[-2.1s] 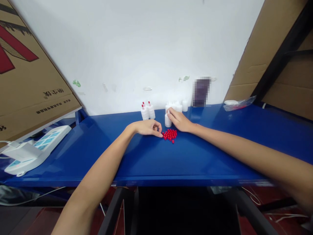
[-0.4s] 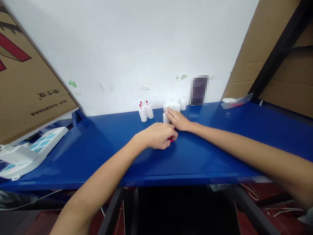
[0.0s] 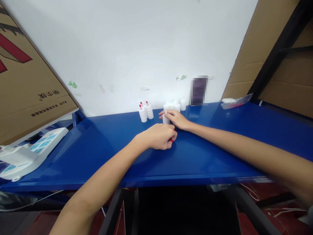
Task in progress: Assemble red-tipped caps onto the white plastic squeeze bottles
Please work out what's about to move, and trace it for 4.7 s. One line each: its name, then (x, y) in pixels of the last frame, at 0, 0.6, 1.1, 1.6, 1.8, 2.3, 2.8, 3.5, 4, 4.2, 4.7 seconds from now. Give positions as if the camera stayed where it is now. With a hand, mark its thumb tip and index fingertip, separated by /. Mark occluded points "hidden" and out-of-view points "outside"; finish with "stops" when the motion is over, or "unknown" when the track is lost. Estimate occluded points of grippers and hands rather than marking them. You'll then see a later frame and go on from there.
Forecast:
small red cap: (171, 140) (164, 115) (163, 112) (163, 112) (163, 113) (164, 115) (164, 115) (165, 117) hidden hidden hidden
left hand: (169, 142)/(170, 143) (163, 118)/(164, 116) (163, 115)/(164, 114) (162, 116)/(164, 114) (163, 116)/(164, 116) (163, 116)/(165, 114) (164, 116)/(166, 115) (165, 117)/(168, 115) (163, 121)/(169, 118) stops
right hand: (164, 114)/(159, 116) (163, 113)/(163, 116) (164, 114)/(164, 117) (163, 117)/(164, 120) (164, 115)/(165, 119) (164, 117)/(167, 121) (165, 117)/(164, 118) (165, 118)/(162, 121) (163, 118)/(167, 123) (164, 117)/(166, 122) (164, 116)/(166, 119)

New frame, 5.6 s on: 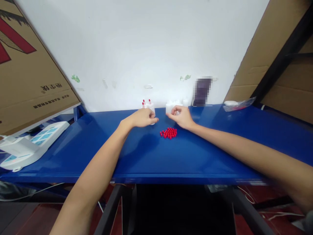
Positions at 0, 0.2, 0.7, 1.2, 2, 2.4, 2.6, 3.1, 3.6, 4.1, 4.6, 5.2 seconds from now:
left hand: (158, 121)/(150, 123) (162, 142)/(153, 134) (161, 135)/(156, 135) (162, 134)/(157, 133) (166, 133)/(162, 133) (168, 133)/(161, 134) (169, 132)/(162, 134) (167, 115)/(165, 120) (169, 120)/(169, 120) (169, 120)/(168, 123) (170, 123)/(169, 124) (172, 123)/(171, 125)
right hand: (167, 114)/(173, 116) (171, 111)/(173, 116) (171, 111)/(171, 117) (171, 112)/(171, 117) (170, 112)/(170, 117) (170, 112)/(170, 118) (169, 112)/(170, 117) (170, 111)/(169, 121) (168, 112)/(169, 118) (167, 117)/(165, 116) (169, 120)/(165, 119) (171, 121)/(165, 119)

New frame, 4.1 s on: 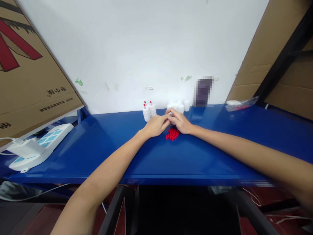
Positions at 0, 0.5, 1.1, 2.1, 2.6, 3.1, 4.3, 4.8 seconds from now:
left hand: (170, 121)/(170, 123) (171, 124)/(170, 125) (173, 124)/(172, 126) (152, 116)/(145, 120) (156, 114)/(148, 120) (164, 118)/(157, 123) (168, 122)/(169, 120) (170, 124)/(170, 123)
right hand: (168, 118)/(167, 117) (171, 121)/(167, 120) (172, 122)/(167, 120) (170, 113)/(169, 121) (171, 114)/(169, 119) (168, 117)/(169, 120) (167, 121)/(165, 120) (170, 122)/(166, 120)

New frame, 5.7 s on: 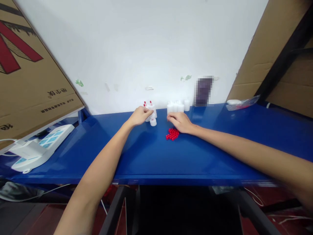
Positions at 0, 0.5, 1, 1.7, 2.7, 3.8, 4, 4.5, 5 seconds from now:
left hand: (154, 111)/(144, 117) (157, 109)/(149, 117) (164, 111)/(153, 118) (168, 117)/(157, 122) (171, 118)/(166, 120) (170, 111)/(167, 116) (170, 109)/(168, 116) (170, 110)/(168, 117) (172, 111)/(167, 114)
right hand: (169, 118)/(168, 123) (169, 120)/(167, 121) (172, 121)/(166, 117) (170, 120)/(167, 117) (167, 115)/(166, 108) (170, 116)/(168, 114) (170, 114)/(171, 113) (171, 116)/(175, 117) (170, 120)/(170, 119)

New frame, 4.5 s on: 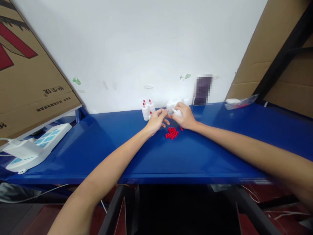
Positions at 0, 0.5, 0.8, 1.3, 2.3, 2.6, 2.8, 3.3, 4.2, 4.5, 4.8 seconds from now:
white plastic squeeze bottle: (177, 113) (175, 116) (173, 114) (174, 116) (175, 115) (176, 115) (176, 117) (176, 117) (148, 109) (149, 111) (149, 112)
small red cap: hidden (168, 115) (167, 114) (171, 116) hidden hidden hidden hidden (149, 103) (148, 108) hidden
left hand: (170, 109)/(168, 116) (172, 110)/(167, 113) (170, 112)/(167, 111) (173, 117)/(173, 117) (169, 118)/(177, 113) (169, 119)/(177, 114) (170, 120)/(178, 114) (172, 121)/(178, 117) (152, 102)/(151, 108) (152, 109)/(149, 112) (153, 109)/(149, 113)
right hand: (170, 115)/(174, 116) (169, 118)/(170, 118) (168, 117)/(168, 115) (169, 119)/(170, 117) (169, 118)/(171, 116) (168, 118)/(172, 118) (169, 119)/(174, 120) (171, 119)/(174, 121) (174, 107)/(173, 115) (173, 106)/(175, 114) (172, 107)/(179, 110)

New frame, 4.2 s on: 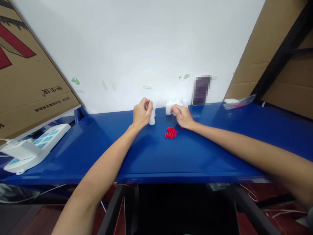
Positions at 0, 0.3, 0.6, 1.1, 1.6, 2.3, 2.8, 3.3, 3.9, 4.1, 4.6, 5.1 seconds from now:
white plastic squeeze bottle: hidden hidden (180, 109) (180, 110) (179, 110) (178, 111) (174, 114) stops
left hand: (151, 102)/(150, 108) (151, 109)/(148, 112) (152, 109)/(148, 113) (182, 133)/(184, 128) (188, 137)/(185, 128) (185, 131)/(179, 123) (166, 117)/(169, 116) stops
right hand: (173, 107)/(172, 114) (172, 106)/(174, 113) (171, 107)/(178, 110) (177, 104)/(179, 110) (176, 106)/(177, 111) (175, 108)/(176, 111) (171, 112)/(170, 115) (169, 114)/(169, 118) (171, 112)/(171, 118) (169, 114)/(172, 118) stops

